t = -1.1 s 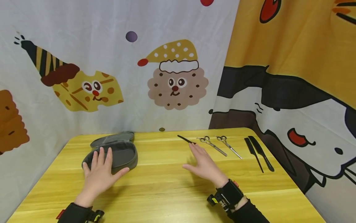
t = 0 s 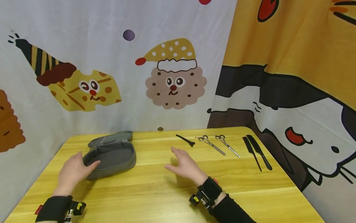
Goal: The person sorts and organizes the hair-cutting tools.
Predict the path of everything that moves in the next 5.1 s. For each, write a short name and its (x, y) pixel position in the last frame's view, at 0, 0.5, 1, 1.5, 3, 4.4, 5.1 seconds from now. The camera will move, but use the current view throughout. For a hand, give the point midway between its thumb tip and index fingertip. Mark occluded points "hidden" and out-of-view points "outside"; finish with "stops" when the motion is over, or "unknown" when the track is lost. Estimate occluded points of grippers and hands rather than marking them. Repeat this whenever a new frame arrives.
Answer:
grey zippered tool case: (110, 155) (110, 155) (110, 157) (110, 157) (129, 161) (168, 166) (172, 168)
left hand: (90, 158) (87, 161) (85, 163) (80, 166) (101, 162) (143, 167) (150, 173)
right hand: (169, 157) (165, 158) (160, 159) (155, 159) (155, 159) (192, 163) (194, 166)

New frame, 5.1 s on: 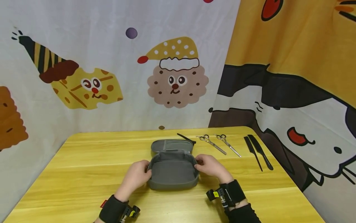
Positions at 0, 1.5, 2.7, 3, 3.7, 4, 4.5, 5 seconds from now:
right hand: (196, 165) (206, 150) (219, 142) (218, 144) (216, 143) (216, 144) (216, 147) (216, 147)

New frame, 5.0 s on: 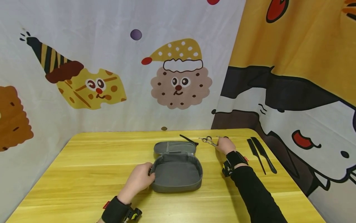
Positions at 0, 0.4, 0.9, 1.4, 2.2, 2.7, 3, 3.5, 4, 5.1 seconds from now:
silver thinning scissors: (214, 144) (214, 145) (214, 144) (214, 145) (210, 139) (203, 138) (198, 142) (185, 153) (181, 159) (179, 160)
left hand: (155, 173) (155, 172) (156, 173) (155, 173) (155, 169) (158, 154) (161, 147) (167, 147) (170, 153) (170, 156)
right hand: (219, 149) (219, 149) (219, 150) (221, 149) (213, 142) (207, 143) (203, 146) (193, 156) (189, 160) (186, 161)

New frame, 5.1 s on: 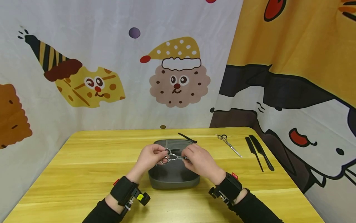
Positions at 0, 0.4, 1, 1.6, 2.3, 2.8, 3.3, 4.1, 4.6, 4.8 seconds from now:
grey zippered tool case: (174, 168) (174, 168) (174, 168) (174, 168) (174, 168) (175, 165) (174, 165) (174, 161) stops
silver thinning scissors: (177, 157) (176, 156) (173, 152) (164, 154) (152, 155) (148, 158) (145, 157) (145, 149) (144, 142) (144, 140)
left hand: (168, 154) (167, 152) (161, 151) (150, 153) (138, 154) (133, 157) (131, 156) (131, 149) (130, 142) (129, 141)
right hand: (184, 159) (183, 158) (188, 144) (197, 140) (198, 145) (194, 149) (193, 149) (194, 145) stops

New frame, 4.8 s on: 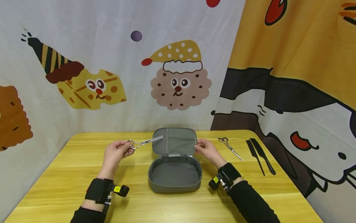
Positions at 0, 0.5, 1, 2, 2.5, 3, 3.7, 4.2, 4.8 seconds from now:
silver thinning scissors: (145, 142) (146, 140) (150, 139) (157, 137) (160, 137) (163, 137) (166, 137) (168, 136) (171, 137)
left hand: (130, 143) (132, 139) (137, 137) (147, 136) (149, 138) (152, 138) (155, 138) (158, 137) (159, 133)

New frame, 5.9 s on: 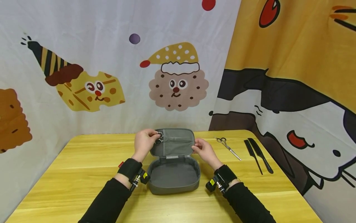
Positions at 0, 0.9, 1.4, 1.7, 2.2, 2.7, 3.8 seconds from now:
left hand: (159, 135) (153, 137) (151, 148) (153, 159) (151, 167) stops
right hand: (192, 146) (192, 146) (192, 146) (192, 146) (191, 147) (192, 150) (194, 153)

